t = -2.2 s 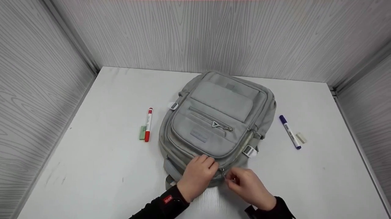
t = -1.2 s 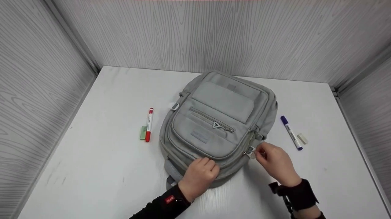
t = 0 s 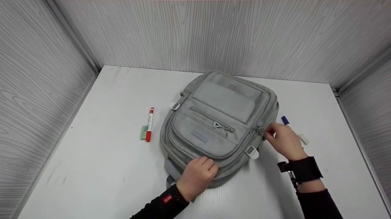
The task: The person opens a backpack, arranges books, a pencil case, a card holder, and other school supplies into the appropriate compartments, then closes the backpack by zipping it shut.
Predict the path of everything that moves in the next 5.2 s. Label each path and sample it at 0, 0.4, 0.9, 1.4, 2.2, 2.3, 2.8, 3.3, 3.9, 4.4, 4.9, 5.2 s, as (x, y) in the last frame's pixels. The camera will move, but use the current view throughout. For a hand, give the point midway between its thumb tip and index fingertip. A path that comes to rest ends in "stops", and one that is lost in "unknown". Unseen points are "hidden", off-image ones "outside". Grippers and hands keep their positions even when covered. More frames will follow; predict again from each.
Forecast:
gray backpack: (218, 125) (218, 125) (218, 125) (218, 125) (218, 125) (218, 125) (218, 125) (218, 125) (218, 125) (218, 125) (220, 127) (225, 128)
left hand: (209, 163) (209, 163) (210, 163) (210, 163) (212, 162) (212, 162) (214, 162) (220, 167) (220, 168) (207, 163) (189, 157) (184, 153)
right hand: (264, 130) (256, 127) (251, 128) (252, 129) (237, 149) (232, 154) (218, 167) (221, 172) (228, 151) (230, 149) (239, 148) (253, 145)

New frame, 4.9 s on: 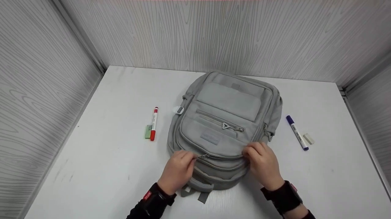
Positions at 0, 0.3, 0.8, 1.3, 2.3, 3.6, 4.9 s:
left hand: (193, 156) (189, 152) (188, 153) (189, 153) (184, 119) (168, 126) (148, 136)
right hand: (244, 148) (257, 145) (269, 141) (241, 152) (240, 153) (250, 152) (259, 130)

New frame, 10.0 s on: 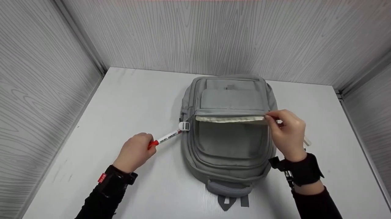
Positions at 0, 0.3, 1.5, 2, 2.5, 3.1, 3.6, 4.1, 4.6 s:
red-capped marker: (166, 138) (163, 135) (213, 130) (223, 139) (231, 148) stops
blue-capped marker: hidden hidden (294, 128) (294, 128) (294, 128) (294, 128) (294, 128) (296, 135) (296, 135)
left hand: (148, 144) (150, 142) (213, 125) (209, 135) (212, 144) (211, 126) (206, 116) (207, 108) (206, 107)
right hand: (263, 112) (264, 112) (263, 119) (262, 126) (263, 125) (262, 126) (281, 126) (300, 145) (301, 149)

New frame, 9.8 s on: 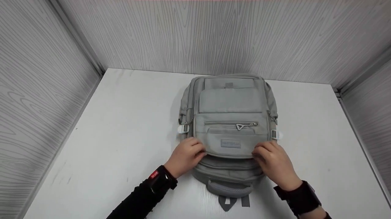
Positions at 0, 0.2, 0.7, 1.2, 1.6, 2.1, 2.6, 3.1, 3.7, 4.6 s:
left hand: (202, 148) (195, 133) (186, 122) (188, 131) (194, 157) (229, 170) (226, 166) (216, 157) (220, 156) (217, 155)
right hand: (251, 151) (251, 151) (252, 152) (251, 153) (252, 154) (251, 154) (244, 159) (231, 171) (233, 169) (263, 164)

